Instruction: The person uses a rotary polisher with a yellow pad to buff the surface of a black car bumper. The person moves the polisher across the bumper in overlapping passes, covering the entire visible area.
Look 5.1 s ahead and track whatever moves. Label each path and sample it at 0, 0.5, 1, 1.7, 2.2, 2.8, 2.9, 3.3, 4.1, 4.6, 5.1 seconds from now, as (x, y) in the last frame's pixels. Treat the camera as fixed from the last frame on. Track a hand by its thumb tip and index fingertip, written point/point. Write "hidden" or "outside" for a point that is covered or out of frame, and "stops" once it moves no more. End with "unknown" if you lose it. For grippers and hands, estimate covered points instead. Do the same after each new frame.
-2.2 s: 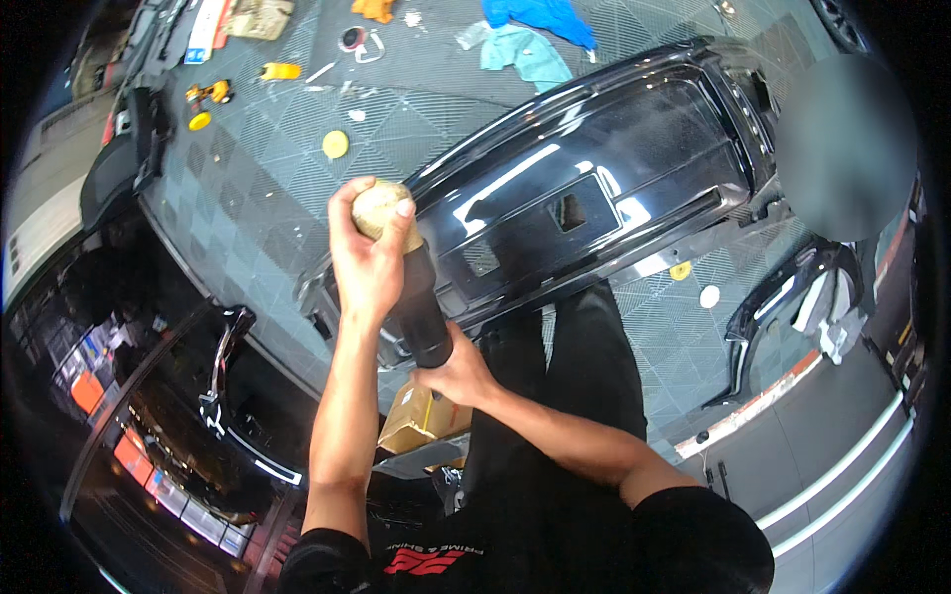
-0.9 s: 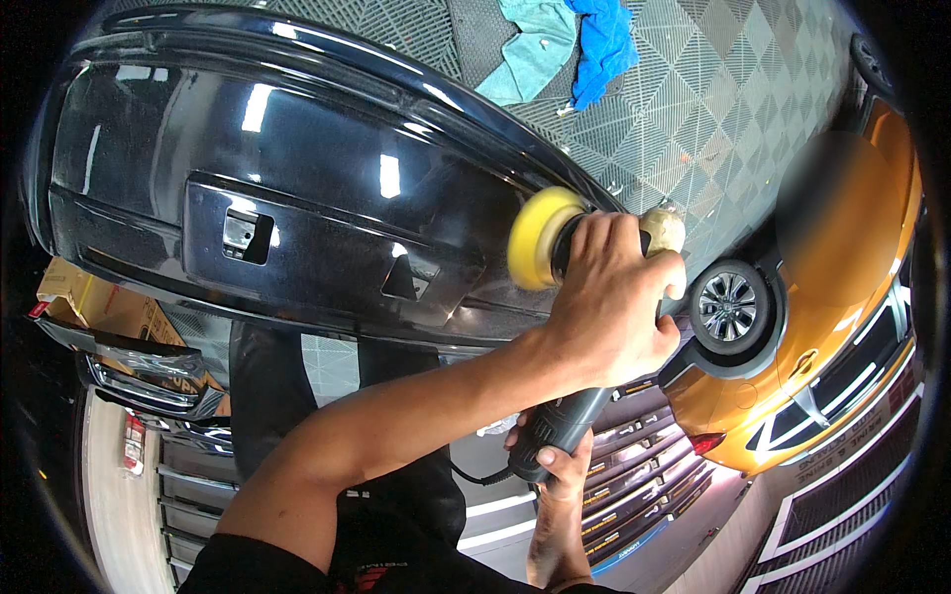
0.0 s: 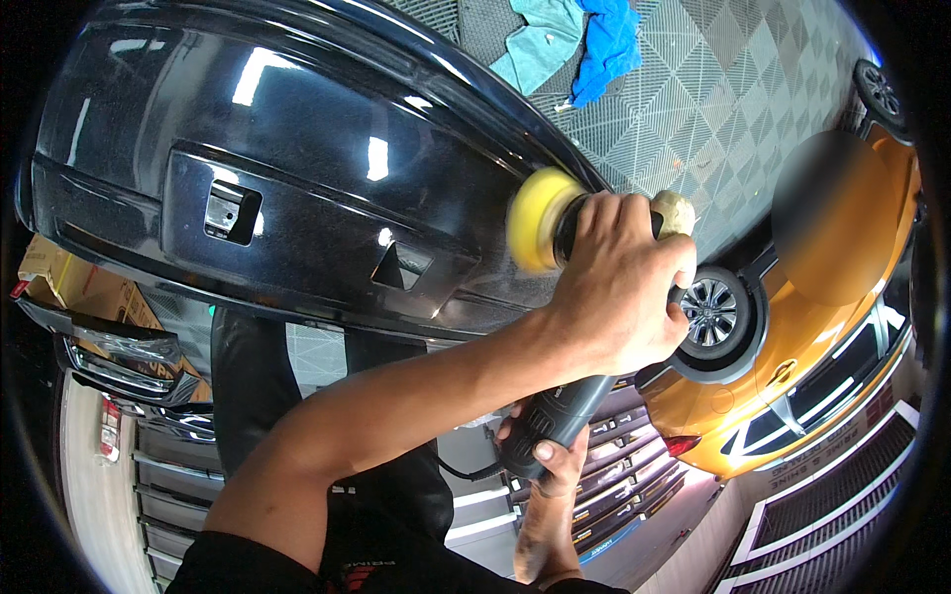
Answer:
black rotary polisher with yellow pad: (599, 319) (591, 319) (592, 315) (559, 293) (521, 277) (502, 299) (506, 294) (501, 283) (542, 283) (574, 298) (598, 317)
left hand: (666, 305)/(677, 278) (656, 308)/(667, 284) (658, 309)/(667, 285) (635, 291)/(640, 258) (610, 267)/(613, 227) (589, 302)/(592, 267) (593, 298)/(597, 267) (590, 284)/(592, 251) (620, 293)/(626, 263) (631, 297)/(648, 273) (657, 318)/(666, 297)
right hand: (538, 445)/(538, 388) (521, 442)/(521, 389) (522, 436)/(522, 384) (473, 444)/(477, 387) (426, 448)/(435, 381) (398, 454)/(422, 393) (400, 453)/(419, 389) (396, 439)/(410, 380) (430, 443)/(441, 387) (466, 440)/(482, 380) (531, 428)/(520, 377)

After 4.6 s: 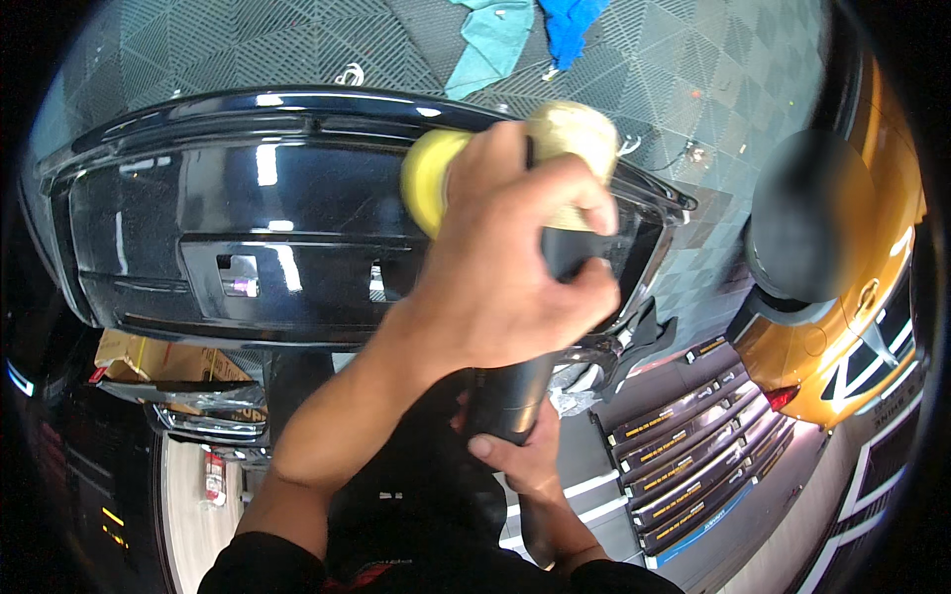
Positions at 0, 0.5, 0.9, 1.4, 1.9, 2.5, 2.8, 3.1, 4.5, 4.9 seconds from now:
black rotary polisher with yellow pad: (538, 279) (592, 291) (576, 284) (609, 288) (642, 301) (636, 299) (647, 297) (641, 294) (626, 287) (646, 292)
left hand: (587, 265)/(589, 231) (660, 277)/(660, 249) (619, 268)/(632, 239) (650, 284)/(662, 259) (684, 293)/(694, 274) (692, 286)/(697, 255) (698, 286)/(704, 258) (693, 282)/(699, 255) (674, 288)/(686, 266) (695, 294)/(702, 268)
right hand: (464, 440)/(488, 378) (538, 423)/(538, 368) (503, 428)/(518, 366) (527, 416)/(541, 361) (580, 411)/(576, 367) (581, 412)/(581, 362) (592, 408)/(589, 362) (586, 410)/(580, 364) (550, 398)/(547, 358) (575, 393)/(570, 352)

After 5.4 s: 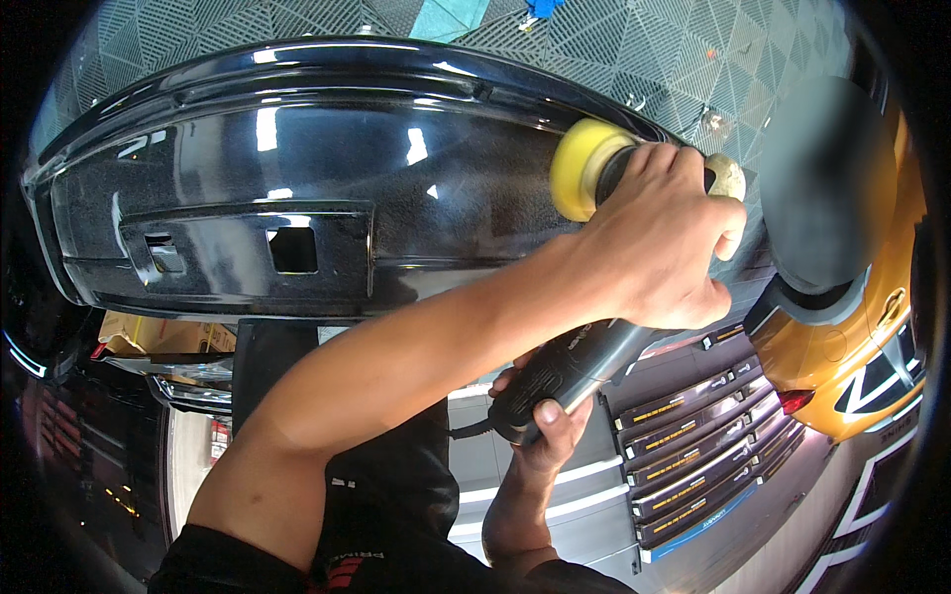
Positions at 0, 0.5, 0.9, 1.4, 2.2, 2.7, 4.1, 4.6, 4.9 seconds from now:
black rotary polisher with yellow pad: (627, 282) (646, 251) (645, 252) (672, 263) (604, 284) (613, 247) (620, 243) (585, 241) (586, 241)
left hand: (703, 282)/(714, 245) (691, 253)/(710, 202) (706, 197)/(707, 142) (743, 221)/(746, 171) (702, 285)/(698, 240) (727, 256)/(719, 221) (718, 249)/(713, 218) (684, 264)/(681, 218) (688, 265)/(683, 219)
right hand: (545, 405)/(547, 342) (528, 432)/(539, 334) (529, 454)/(558, 307) (561, 437)/(583, 305) (501, 488)/(490, 353) (494, 468)/(515, 329) (500, 432)/(527, 315) (486, 417)/(497, 309) (486, 415)/(494, 309)

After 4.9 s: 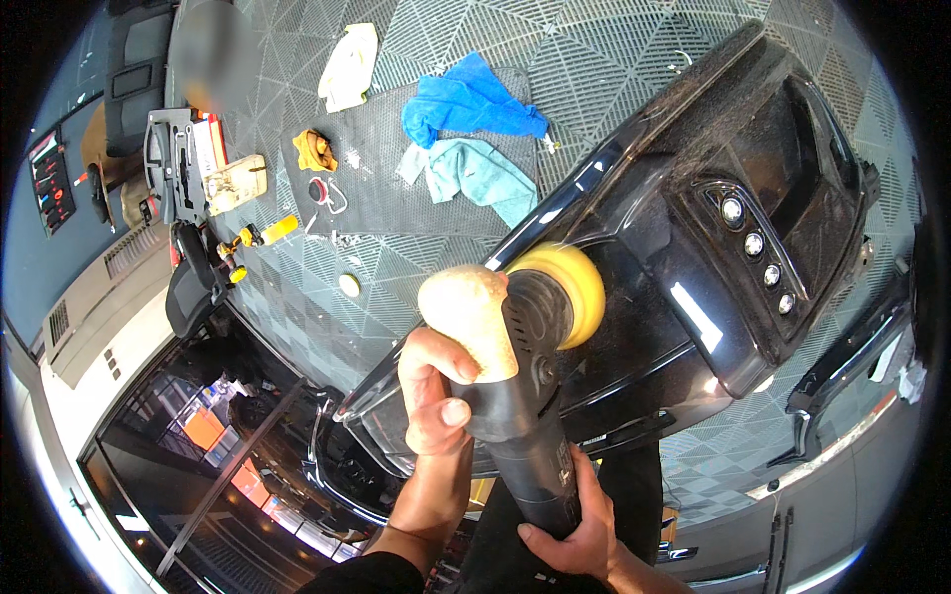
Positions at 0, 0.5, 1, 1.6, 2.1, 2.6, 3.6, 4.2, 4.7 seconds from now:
black rotary polisher with yellow pad: (513, 394) (520, 384) (504, 399) (493, 406) (548, 390) (522, 410) (499, 404) (489, 404) (487, 405)
left hand: (457, 411)/(463, 365) (462, 402)/(469, 350) (443, 412)/(451, 366) (437, 414)/(443, 368) (527, 391)/(498, 372) (489, 438)/(458, 421) (588, 422)/(599, 391) (571, 430)/(588, 390) (568, 426)/(579, 400)
right hand: (523, 529)/(569, 445) (524, 526)/(577, 441) (520, 536)/(562, 448) (527, 543)/(572, 448) (564, 538)/(618, 451) (549, 525)/(594, 456) (469, 419)/(451, 408) (454, 411)/(438, 394) (451, 415)/(437, 395)

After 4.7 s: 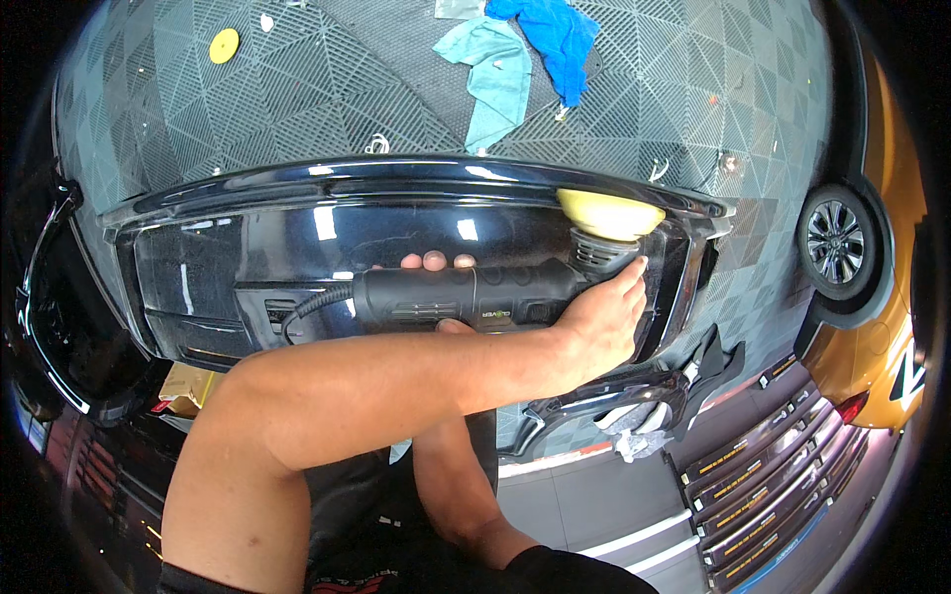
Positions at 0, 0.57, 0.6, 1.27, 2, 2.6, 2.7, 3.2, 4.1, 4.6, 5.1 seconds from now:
black rotary polisher with yellow pad: (513, 290) (507, 295) (506, 295) (538, 291) (478, 305) (508, 332) (524, 326) (552, 315) (573, 306) (533, 316) (451, 306)
left hand: (599, 337)/(604, 319) (596, 342)/(600, 325) (596, 340)/(600, 323) (627, 334)/(627, 318) (532, 342)/(559, 331) (481, 257)/(477, 224) (490, 247)/(487, 216) (521, 224)/(521, 196) (600, 283)/(599, 257) (566, 307)/(551, 282) (451, 306)/(416, 273)
right hand: (468, 285)/(469, 250) (460, 308)/(464, 268) (459, 312)/(463, 271) (499, 311)/(500, 269) (357, 379)/(357, 337) (504, 508)/(515, 377) (523, 502)/(527, 374) (561, 489)/(546, 360) (560, 457)/(547, 359) (520, 461)/(512, 388) (454, 473)/(447, 399)

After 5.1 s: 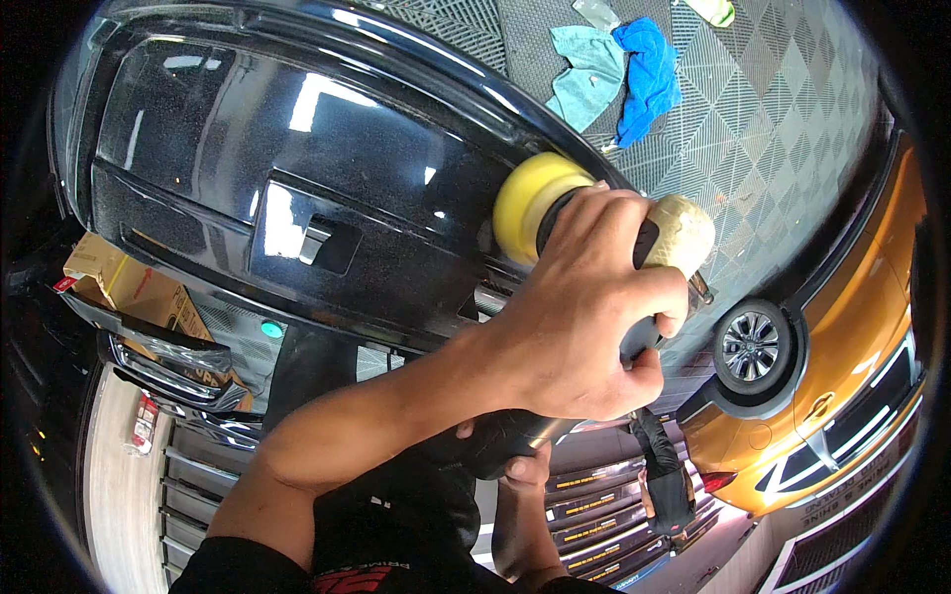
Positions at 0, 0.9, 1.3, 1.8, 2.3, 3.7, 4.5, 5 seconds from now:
black rotary polisher with yellow pad: (594, 330) (595, 326) (593, 325) (614, 344) (484, 288) (463, 261) (415, 254) (261, 177)
left hand: (643, 347)/(659, 321) (647, 342)/(661, 313) (644, 344)/(661, 316) (666, 354)/(678, 330) (522, 318)/(529, 262) (464, 214)/(413, 104) (391, 255)/(328, 175) (173, 133)/(161, 93)
right hand: (510, 473)/(494, 394) (502, 474)/(487, 400) (502, 471)/(491, 396) (529, 463)/(508, 404) (420, 462)/(456, 348) (456, 491)/(473, 332) (437, 462)/(472, 323) (346, 452)/(375, 270)

